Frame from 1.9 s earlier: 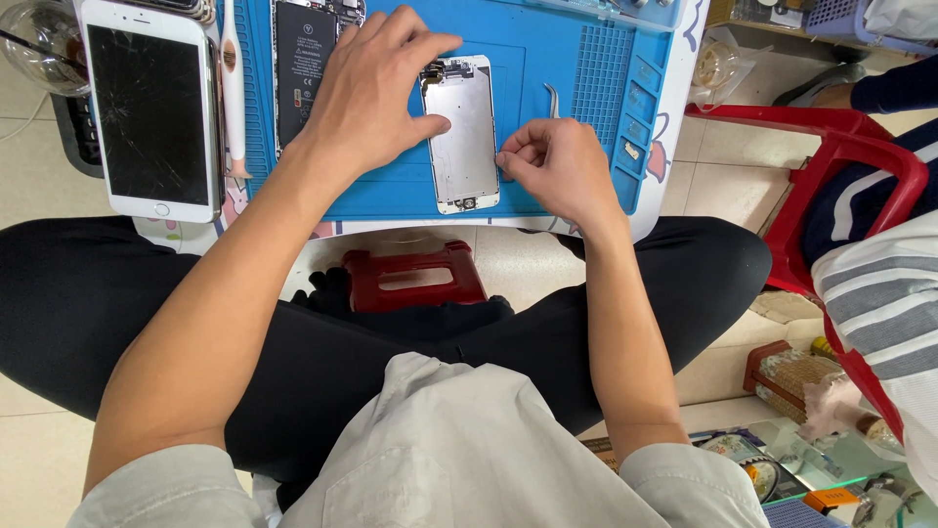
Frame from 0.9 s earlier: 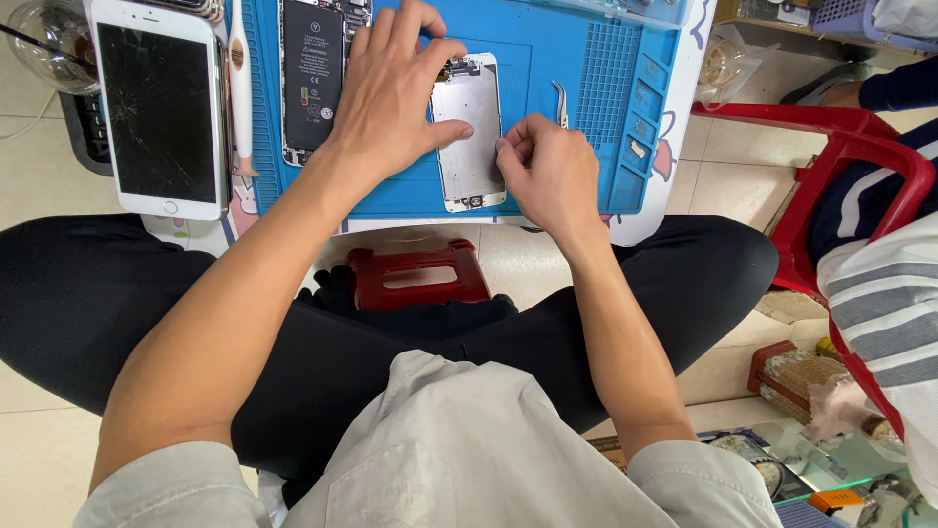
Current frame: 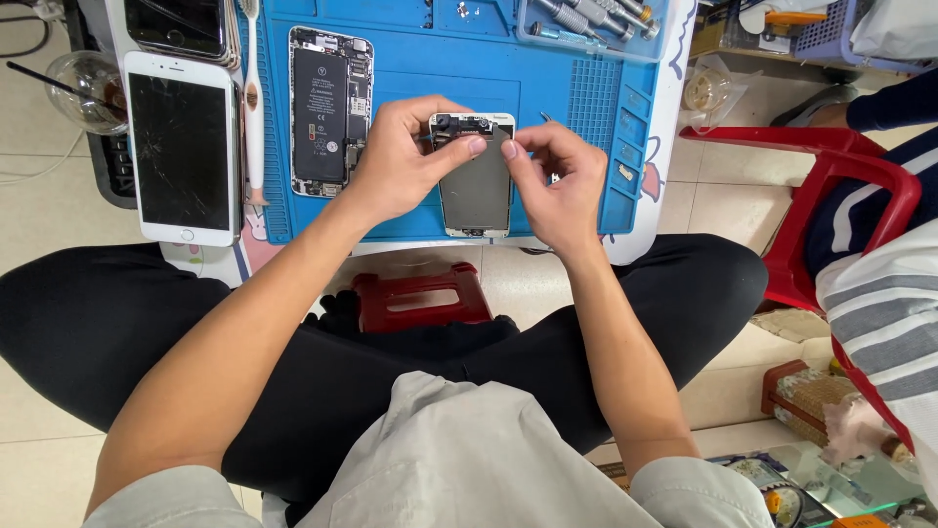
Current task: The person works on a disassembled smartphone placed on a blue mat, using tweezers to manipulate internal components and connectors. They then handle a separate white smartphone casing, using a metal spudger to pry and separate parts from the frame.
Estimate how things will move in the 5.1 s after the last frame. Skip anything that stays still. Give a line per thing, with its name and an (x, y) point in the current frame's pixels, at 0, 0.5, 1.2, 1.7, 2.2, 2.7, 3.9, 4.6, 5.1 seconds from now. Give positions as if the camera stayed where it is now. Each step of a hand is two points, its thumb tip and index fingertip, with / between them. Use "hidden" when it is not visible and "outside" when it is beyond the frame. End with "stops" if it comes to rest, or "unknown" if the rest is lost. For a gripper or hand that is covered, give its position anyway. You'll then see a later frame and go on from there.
white phone screen assembly: (473, 176) (477, 125) (473, 144) (465, 109) (462, 112) (469, 140) (464, 183) (468, 183) (452, 170)
curved metal tweezers: (554, 176) (554, 176) (554, 176) (554, 176) (554, 176) (554, 176) (646, 171) (683, 127) (680, 122)
left hand: (485, 139)/(478, 132) (447, 90)/(434, 79) (481, 149)/(472, 137) (439, 91)/(422, 76) (442, 90)/(433, 85) (453, 118)/(439, 117) (459, 153)/(469, 108) (448, 145)/(462, 85) (441, 114)/(446, 67)
right hand: (509, 143)/(510, 147) (506, 149)/(505, 144) (505, 154)/(507, 148) (538, 150)/(553, 120) (538, 133)/(539, 133) (526, 167)/(535, 167) (644, 145)/(650, 145) (676, 112)/(671, 112) (667, 104)/(663, 105)

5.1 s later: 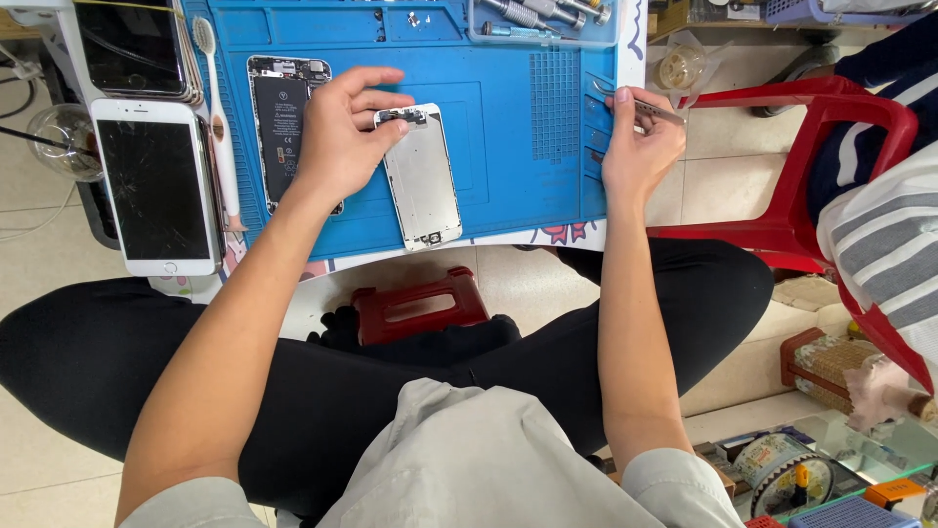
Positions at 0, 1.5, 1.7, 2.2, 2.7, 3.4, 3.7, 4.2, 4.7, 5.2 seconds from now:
curved metal tweezers: (639, 104) (546, 153) (520, 168) (507, 163) (526, 147) (503, 179) (516, 176) (511, 181) (512, 168) (516, 165)
left hand: (404, 125)/(403, 79) (455, 179)/(461, 147) (458, 175)/(451, 178) (448, 161)/(449, 167) (450, 156)/(452, 157) (430, 164)/(433, 159) (444, 161)/(446, 159) stops
right hand: (625, 89)/(623, 89) (522, 148)/(518, 153) (498, 164)/(496, 160) (483, 161)/(479, 159) (505, 148)/(500, 141) (472, 167)/(461, 167) (483, 166)/(476, 161) (478, 169)/(477, 174) (480, 159)/(479, 163) (480, 164)/(480, 166)

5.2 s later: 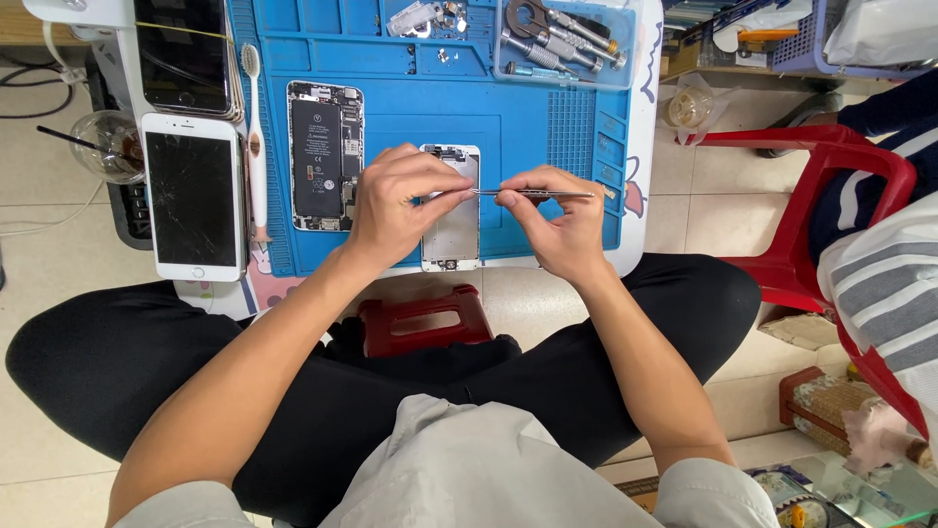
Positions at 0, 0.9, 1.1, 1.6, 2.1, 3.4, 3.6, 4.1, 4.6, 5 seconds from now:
curved metal tweezers: (536, 194) (536, 190) (537, 190) (533, 173) (514, 167) (512, 165) (514, 166) (510, 167) (537, 152) (515, 170)
left hand: (468, 185)/(473, 185) (467, 185)/(477, 185) (467, 185)/(476, 184) (451, 176)/(452, 164) (463, 193)/(457, 170) (461, 194)/(456, 170) (462, 194)/(457, 169) (461, 194)/(456, 170) (465, 192)/(461, 166) (465, 193)/(463, 164)
right hand: (500, 189)/(500, 191) (497, 185)/(497, 187) (498, 184)/(497, 188) (510, 160)/(509, 162) (493, 159)/(492, 159) (494, 157)/(491, 156) (496, 156)/(493, 155) (494, 157)/(490, 155) (526, 138)/(521, 132) (532, 170)/(515, 161)

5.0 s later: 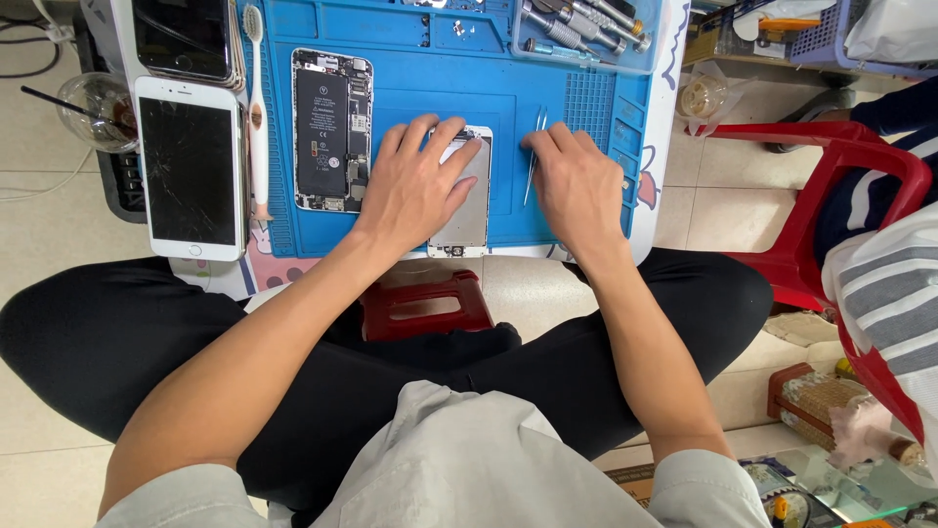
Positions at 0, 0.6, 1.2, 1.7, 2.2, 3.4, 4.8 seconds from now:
silver precision screwdriver: (589, 29) (590, 28) (645, 21) (558, 121) (546, 122) (521, 124) (490, 132)
left hand: (475, 177)/(474, 147) (491, 217)/(477, 146) stops
right hand: (546, 156)/(529, 146) (612, 41)/(605, 32) (637, 33)/(640, 21) (550, 126)/(542, 117) (525, 129)/(533, 121) (498, 130)/(504, 123) (487, 114)/(489, 99)

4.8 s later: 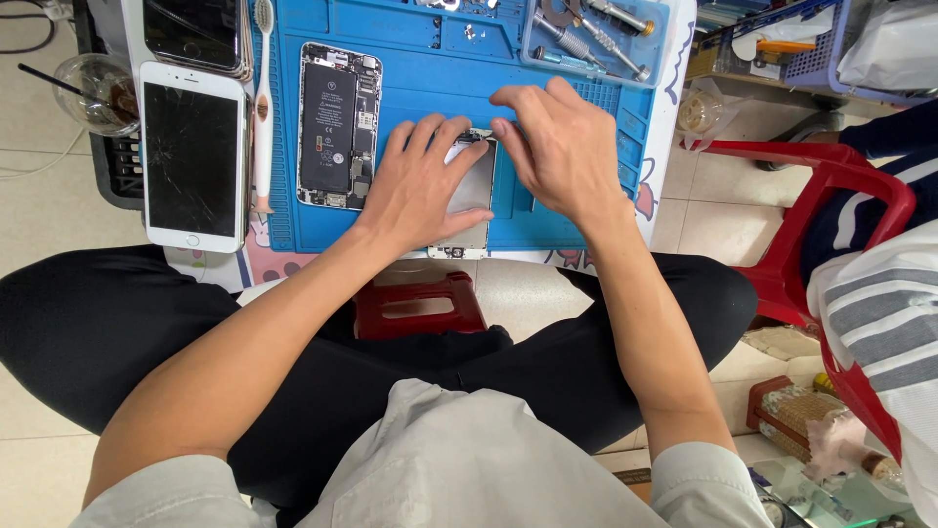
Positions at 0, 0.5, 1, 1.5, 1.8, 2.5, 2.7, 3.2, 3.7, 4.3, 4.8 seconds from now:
silver precision screwdriver: (500, 133) (500, 133) (499, 134) (498, 133) (498, 135) (618, 51) (606, 49) (594, 34) (601, 43) stops
right hand: (497, 115)/(500, 101) (513, 116)/(497, 94) (502, 113)/(497, 102) (501, 107)/(489, 99) (506, 112)/(494, 100) (639, 62)/(635, 44) (629, 63)/(622, 47) (618, 52)/(616, 43) (598, 121)/(593, 113) (532, 175)/(530, 155) (517, 180)/(512, 178)

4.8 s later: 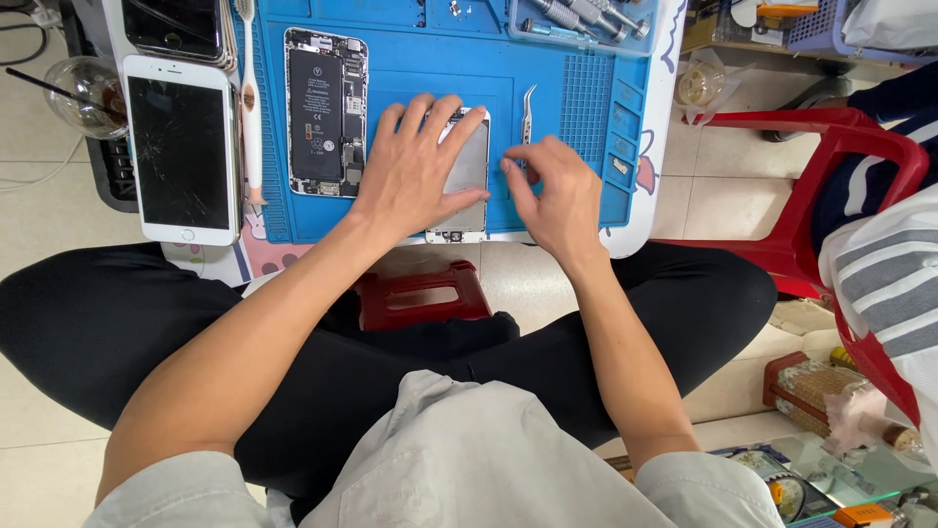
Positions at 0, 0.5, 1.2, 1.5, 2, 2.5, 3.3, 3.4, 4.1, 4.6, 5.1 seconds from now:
white phone screen assembly: (462, 176) (462, 174) (484, 147) (491, 134) (492, 143) (467, 146) (466, 142) (467, 142) (465, 136) (466, 136) (480, 134)
curved metal tweezers: (528, 129) (528, 129) (528, 129) (528, 129) (528, 129) (528, 129) (528, 129) (528, 129) (528, 129) (561, 121) (596, 166)
left hand: (490, 195)/(475, 109) (482, 180)/(471, 113) (463, 142)/(448, 89) (466, 159)/(449, 87) (481, 147)/(470, 102) (450, 143)/(453, 146) (450, 140)/(454, 137) (451, 141)/(453, 137) (446, 136)/(454, 136) (446, 136)/(455, 135) (458, 136)/(468, 134)
right hand: (511, 160)/(506, 158) (439, 242)/(462, 237) (510, 216)/(524, 164) (530, 194)/(542, 139) (526, 165)/(523, 160) (512, 148)/(503, 140) (522, 147)/(509, 134) (521, 145)/(510, 134) (564, 105)/(553, 97) (550, 122)/(558, 116) (581, 170)/(590, 148)

